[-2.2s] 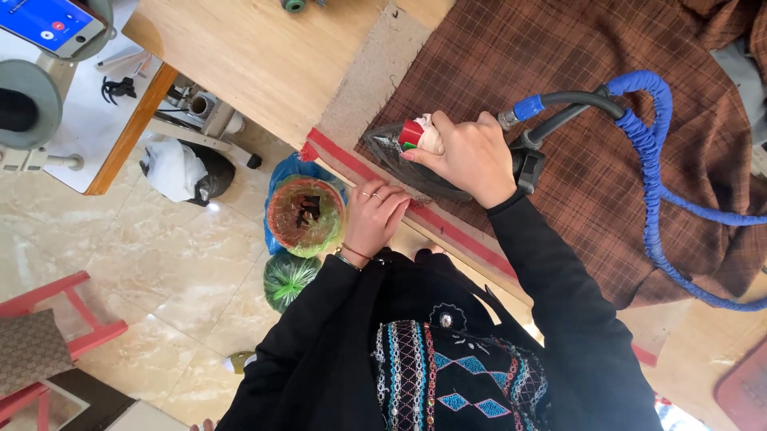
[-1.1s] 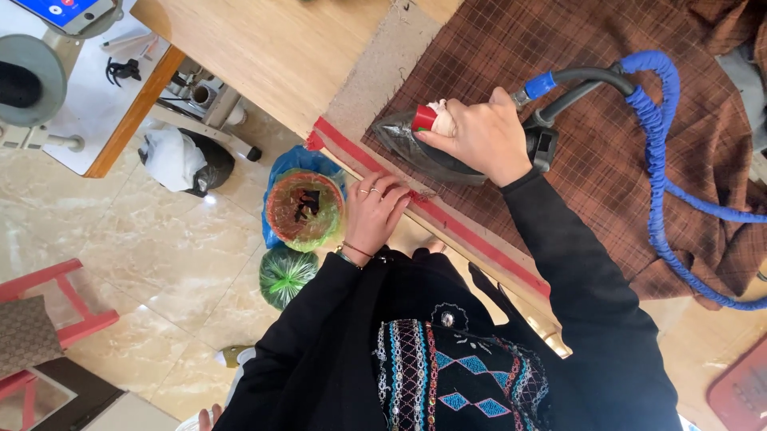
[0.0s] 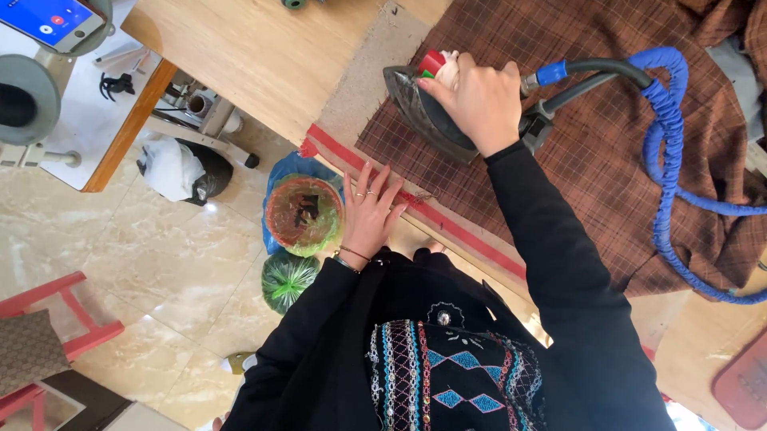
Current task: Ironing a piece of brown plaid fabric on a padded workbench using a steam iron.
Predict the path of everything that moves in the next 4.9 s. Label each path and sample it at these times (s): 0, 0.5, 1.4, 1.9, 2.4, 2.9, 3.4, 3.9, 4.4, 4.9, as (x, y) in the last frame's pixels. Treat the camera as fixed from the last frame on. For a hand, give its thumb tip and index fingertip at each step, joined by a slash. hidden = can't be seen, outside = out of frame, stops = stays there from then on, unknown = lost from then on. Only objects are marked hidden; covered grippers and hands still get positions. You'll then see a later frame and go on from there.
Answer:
steam iron with blue hose: (465, 113) (484, 193) (543, 150) (512, 158) (508, 124) (498, 188) (498, 201) (498, 200) (498, 201) (504, 183)
left hand: (407, 203)/(401, 183) (410, 204)/(405, 184) (420, 206)/(417, 178) (423, 215)/(427, 204) (421, 226)/(428, 225) (422, 230)/(427, 226) (422, 221)/(429, 217) (422, 218)/(428, 215) (421, 218)/(427, 215) (421, 214)/(424, 191)
right hand: (419, 84)/(464, 69) (448, 178)/(481, 171) (517, 113)/(556, 118) (475, 133)/(514, 127) (475, 87)/(510, 101) (461, 169)/(496, 166) (460, 194)/(494, 182) (460, 195)/(495, 182) (460, 194)/(492, 179) (465, 164)/(496, 160)

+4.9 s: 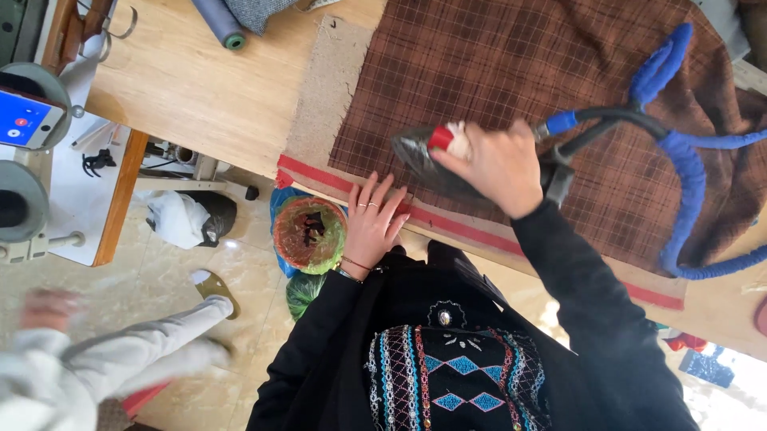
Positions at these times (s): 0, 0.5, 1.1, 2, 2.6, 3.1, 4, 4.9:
steam iron with blue hose: (479, 165) (466, 124) (435, 161) (423, 158) (417, 136) (418, 139) (423, 158) (550, 196)
left hand: (408, 213)/(405, 190) (408, 222)/(404, 202) (415, 217)/(419, 212) (407, 217)/(411, 211) (401, 227)/(404, 220) (402, 230)/(405, 224) (406, 223)/(409, 215) (447, 219)/(451, 188)
right hand: (435, 156)/(466, 144) (420, 100)/(459, 87) (390, 160)/(422, 143) (378, 161)/(410, 139) (368, 126)/(411, 110) (371, 132)/(410, 113) (378, 154)/(408, 133) (516, 186)/(556, 176)

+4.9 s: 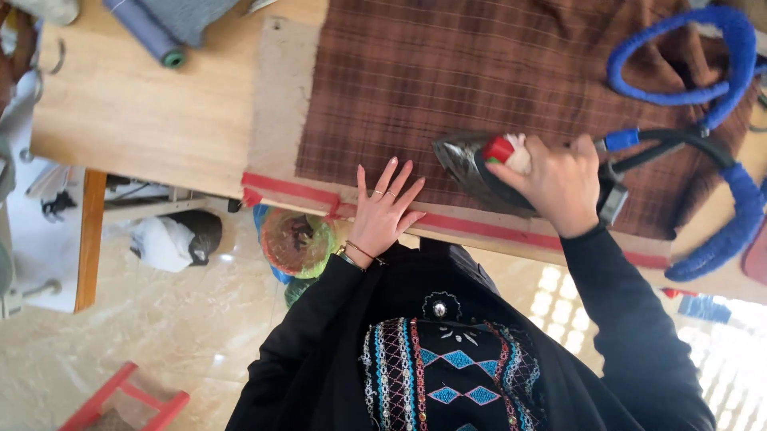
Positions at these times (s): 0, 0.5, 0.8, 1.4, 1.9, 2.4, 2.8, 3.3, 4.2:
steam iron with blue hose: (525, 175) (517, 143) (526, 161) (657, 187) (650, 137) (650, 188) (651, 186) (650, 206) (658, 156)
left hand: (426, 212)/(426, 179) (435, 202)/(431, 177) (447, 195)/(441, 177) (545, 222)/(541, 200) (562, 230)/(559, 227) (572, 248)/(575, 241) (563, 252)/(562, 246) (551, 250)/(552, 245) (531, 229)/(528, 217)
right hand: (490, 169)/(529, 154) (473, 132)/(515, 113) (481, 157)/(517, 138) (619, 186)/(658, 167) (608, 129)/(648, 109) (611, 190)/(643, 170) (611, 190)/(646, 168) (609, 213)/(644, 193) (613, 156)/(663, 138)

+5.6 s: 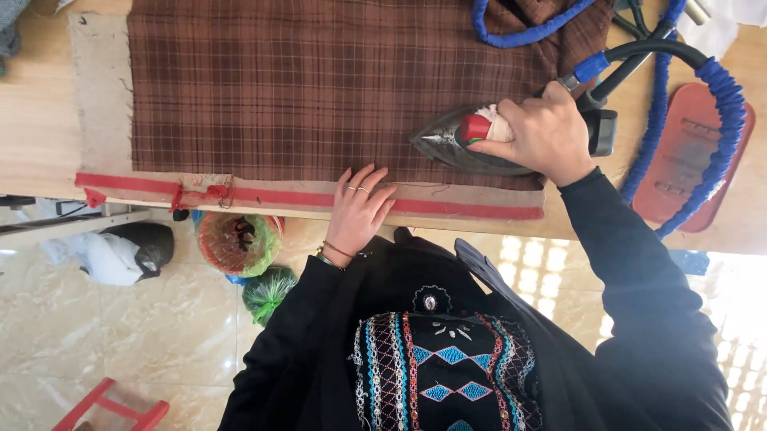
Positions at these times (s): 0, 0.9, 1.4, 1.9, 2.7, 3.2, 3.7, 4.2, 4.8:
steam iron with blue hose: (509, 140) (467, 109) (449, 123) (442, 130) (419, 114) (418, 151) (424, 149) (497, 189) outside
left hand: (393, 198)/(393, 190) (394, 204)/(394, 200) (386, 203)/(381, 203) (376, 199)/(376, 194) (368, 208)/(372, 204) (378, 209)/(380, 206) (375, 208)/(380, 202) (382, 198)/(376, 172) (415, 195)/(408, 163)
right hand: (469, 146)/(518, 125) (426, 106)/(468, 83) (413, 120)/(450, 97) (408, 127)/(448, 107) (386, 111)/(431, 85) (397, 158)/(425, 127) (399, 168)/(421, 129) (477, 199)/(482, 175) (549, 308)/(542, 297)

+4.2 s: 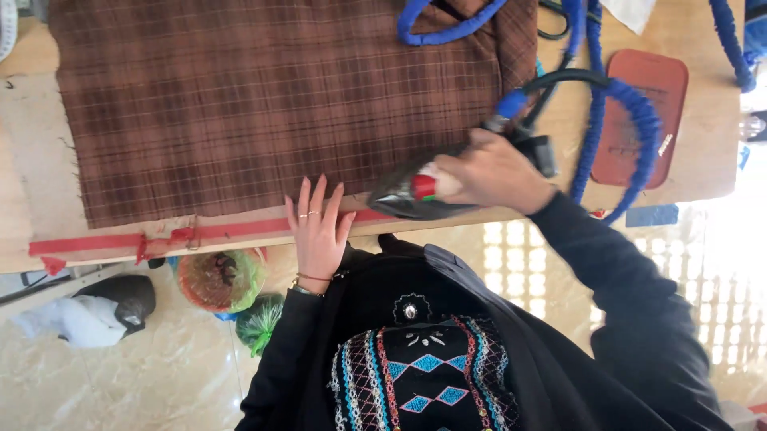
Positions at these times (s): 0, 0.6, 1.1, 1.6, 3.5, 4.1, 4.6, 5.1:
steam iron with blue hose: (459, 183) (766, 125) (667, 146) (641, 139) (522, 143) stops
brown plaid fabric: (288, 96) (288, 96) (288, 96) (288, 96) (346, 3) (268, 71) (274, 86) (272, 101)
left hand: (353, 210)/(342, 186) (386, 201)/(372, 171) (384, 200)/(368, 171) (286, 189)/(262, 171) unknown
right hand: (445, 195)/(445, 171) (536, 286)/(527, 276) (679, 126)/(693, 146) (652, 148)/(685, 124) (605, 46)/(590, 22) (507, 130)/(521, 139) (530, 137)/(557, 128) (538, 177)/(537, 161)

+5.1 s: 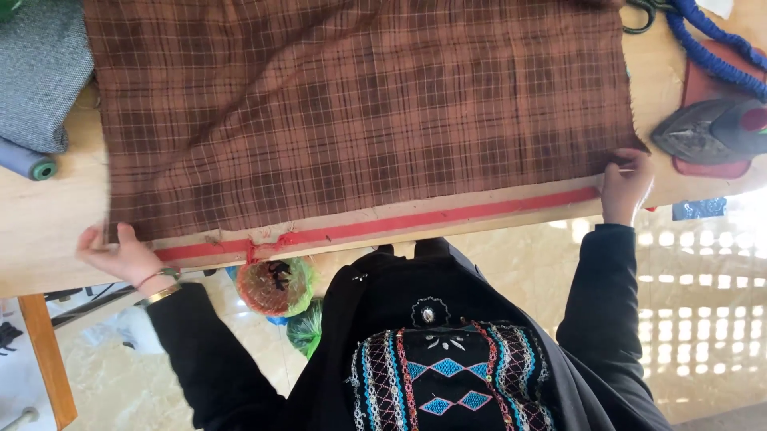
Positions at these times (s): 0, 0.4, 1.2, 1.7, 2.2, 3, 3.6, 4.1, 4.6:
steam iron with blue hose: (721, 132) (721, 132) (747, 126) (706, 127) (653, 108) (625, 97) (625, 145) (630, 162) (615, 160)
brown plaid fabric: (360, 105) (363, 95) (371, 118) stops
left hand: (126, 225)/(93, 226) (401, 164)/(382, 123) (524, 210)/(514, 165) (516, 213)/(516, 188) (500, 221)/(503, 204) (490, 226)/(494, 208) (485, 225)/(489, 210) (493, 226)/(497, 221) (482, 221)/(485, 215)
right hand: (617, 168)/(616, 152) (463, 137)/(469, 102) (737, 130)/(766, 113) (639, 135)/(666, 93) (514, 124)/(549, 97) (500, 89)/(536, 57) (507, 140)/(540, 109) (504, 154)/(535, 122) (492, 128)/(531, 102)

